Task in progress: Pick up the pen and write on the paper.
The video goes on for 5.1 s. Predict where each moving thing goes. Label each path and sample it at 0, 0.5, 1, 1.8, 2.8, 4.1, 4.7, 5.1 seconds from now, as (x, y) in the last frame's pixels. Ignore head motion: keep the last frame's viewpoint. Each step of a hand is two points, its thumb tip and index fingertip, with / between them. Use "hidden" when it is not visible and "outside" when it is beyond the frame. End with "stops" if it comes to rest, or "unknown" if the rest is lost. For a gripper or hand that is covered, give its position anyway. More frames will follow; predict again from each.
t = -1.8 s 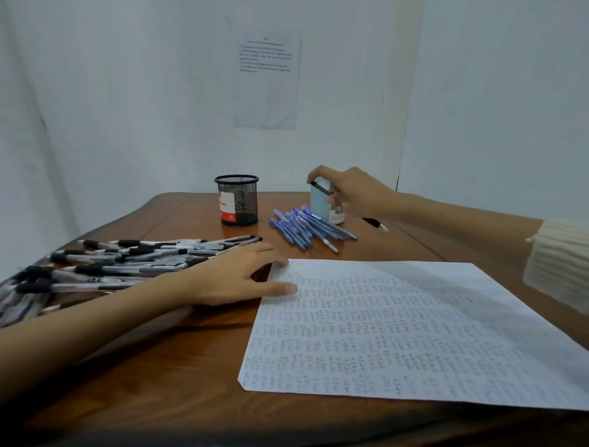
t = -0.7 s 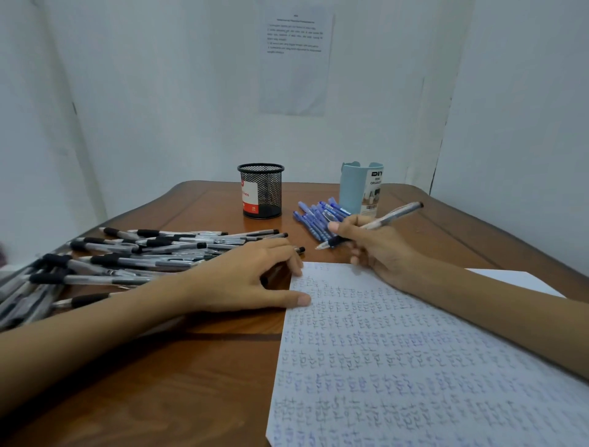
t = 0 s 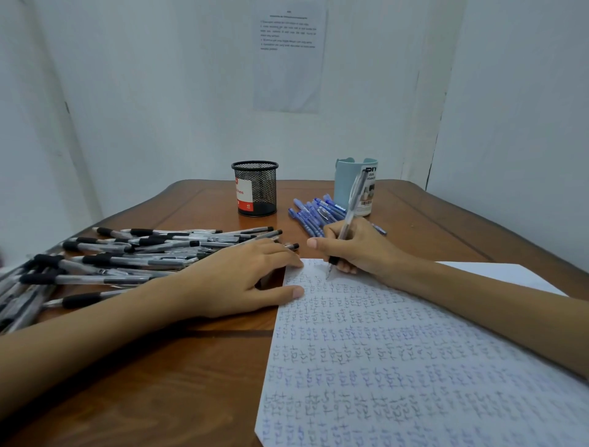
clear pen with black grip: (348, 220) (349, 219) (348, 219) (358, 213) (420, 237) (482, 251) stops
clear pen with black grip: hidden hidden hidden hidden hidden hidden (208, 304) (245, 235)
left hand: (304, 289)/(313, 264) (304, 290)/(313, 264) (304, 289)/(313, 263) (308, 291)/(314, 263) (310, 298)/(319, 270) (203, 338)/(217, 289) (202, 334)/(197, 287) (216, 338)/(186, 247)
right hand: (305, 239)/(336, 250) (309, 236)/(334, 251) (311, 237)/(337, 251) (320, 207)/(328, 250) (396, 235)/(391, 227) (241, 274)/(232, 278) (218, 318)/(222, 304) (274, 215)/(272, 229)

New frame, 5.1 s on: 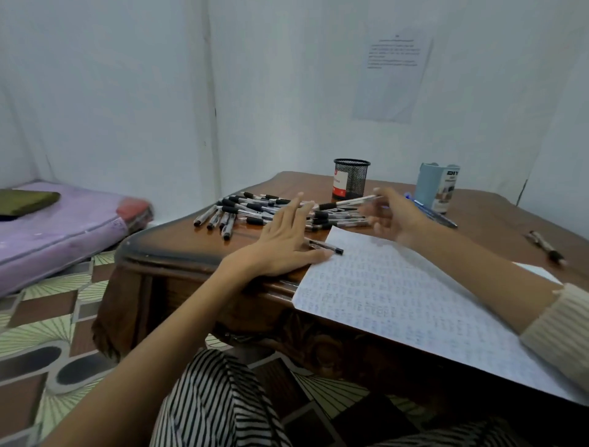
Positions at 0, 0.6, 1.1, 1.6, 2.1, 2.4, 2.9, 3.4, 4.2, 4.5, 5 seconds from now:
clear pen with black grip: (348, 203) (397, 180) (390, 206) (406, 193) (376, 193) (381, 195) (385, 195) (385, 193) (395, 200) (392, 205) (457, 214)
left hand: (331, 251)/(316, 201) (329, 235)/(335, 230) (344, 242)/(356, 236) (352, 247)/(353, 230) (346, 244)/(352, 228) (346, 244)/(351, 228) (347, 244)/(352, 228) (346, 246)/(351, 228) (346, 244)/(351, 227) (347, 244)/(351, 227) (356, 239)/(352, 227)
right hand: (370, 192)/(368, 201) (406, 155)/(394, 168) (388, 189)/(393, 179) (392, 205)/(402, 195) (350, 209)/(372, 226) (355, 214)/(372, 225) (363, 218)/(370, 226) (367, 218)/(372, 226) (380, 182)/(381, 191) (384, 185)/(371, 196) (439, 204)/(439, 215)

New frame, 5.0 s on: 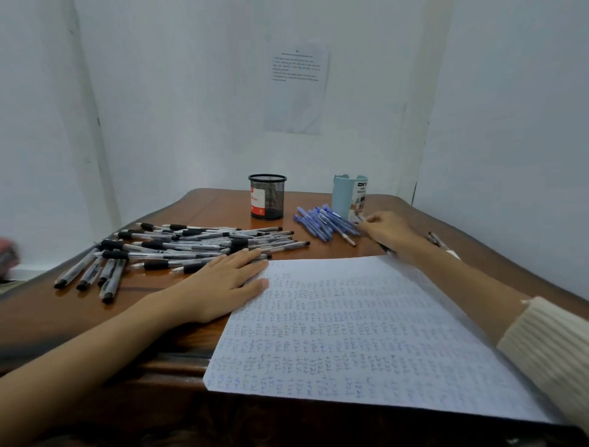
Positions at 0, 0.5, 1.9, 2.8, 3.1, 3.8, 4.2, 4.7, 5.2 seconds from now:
clear pen with black grip: (375, 234) hidden (435, 249) stops
clear pen with black grip: hidden hidden (325, 208) (317, 229) (305, 225) stops
left hand: (279, 274)/(275, 254) (279, 275)/(280, 251) (269, 280)/(272, 255) (274, 284)/(276, 263) (259, 279)/(272, 256) (267, 279)/(274, 255) stops
right hand: (356, 218)/(357, 229) (435, 230)/(437, 230) (346, 191)/(343, 194) (305, 225)/(313, 220) (297, 212)/(282, 222) (274, 251)/(291, 255) (277, 254)/(292, 256) (277, 251)/(293, 254) (277, 248)/(292, 254)

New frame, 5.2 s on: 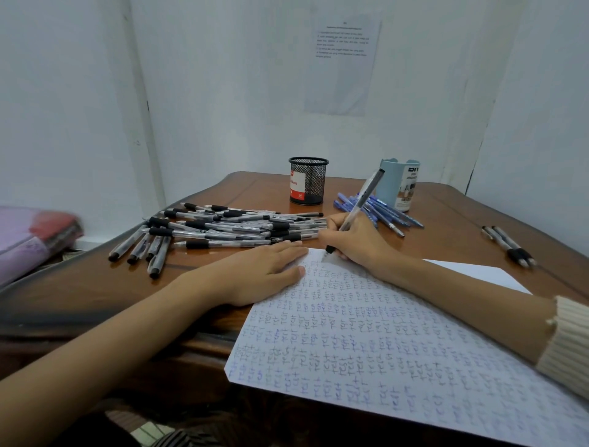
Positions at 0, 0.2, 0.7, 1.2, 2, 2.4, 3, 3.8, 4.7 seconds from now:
clear pen with black grip: (354, 213) (355, 213) (363, 214) (361, 231) (480, 208) (480, 233) stops
clear pen with black grip: hidden hidden (314, 235) (314, 235) (314, 235) (314, 235) (320, 236) (375, 239) (379, 245)
right hand: (318, 234)/(335, 241) (321, 236)/(336, 243) (330, 196)/(334, 198) (329, 217)/(312, 227) (472, 219)/(471, 223) (393, 213)/(391, 209) (349, 238)/(340, 214) (361, 202)/(355, 202) (339, 217)/(331, 215)

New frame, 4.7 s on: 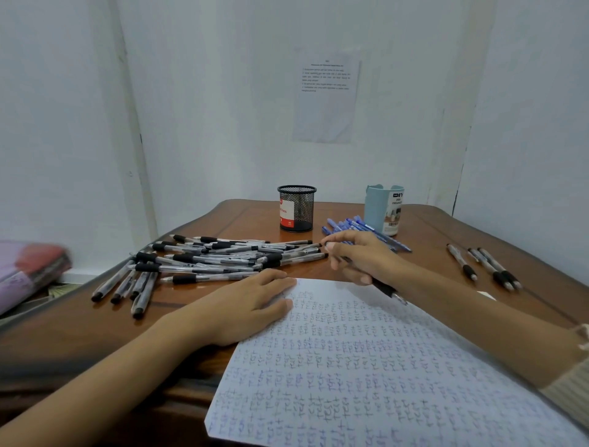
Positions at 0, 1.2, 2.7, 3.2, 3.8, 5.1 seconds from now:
clear pen with black grip: (365, 274) (349, 242) (345, 246) (345, 245) (354, 252) (456, 263)
left hand: (297, 298)/(305, 273) (297, 299)/(305, 274) (301, 303)/(309, 275) (301, 303)/(309, 274) (300, 303)/(308, 274) (310, 298)/(312, 273)
right hand: (325, 246)/(318, 245) (322, 233)/(308, 246) (310, 259)/(327, 272) (311, 258)/(327, 271) (324, 223)/(337, 249) (449, 245)/(459, 252)

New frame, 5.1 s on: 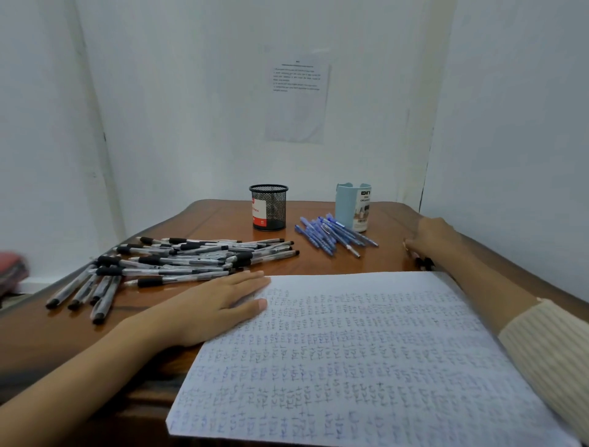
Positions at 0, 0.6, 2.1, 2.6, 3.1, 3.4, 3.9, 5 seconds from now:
clear pen with black grip: (416, 255) (387, 256) stops
clear pen with black grip: hidden (268, 252) (314, 238) (315, 242) (301, 240) (297, 235) (293, 237) (296, 233)
left hand: (276, 294)/(281, 270) (248, 294)/(271, 273) (264, 293)/(272, 270) (264, 294)/(266, 267) stops
right hand: (412, 239)/(420, 245) (286, 255)/(281, 244) (297, 241)/(303, 233) (276, 247)/(281, 254) (265, 257)/(280, 269) (267, 255)/(281, 266) (263, 260)/(276, 270) (264, 255)/(280, 266)

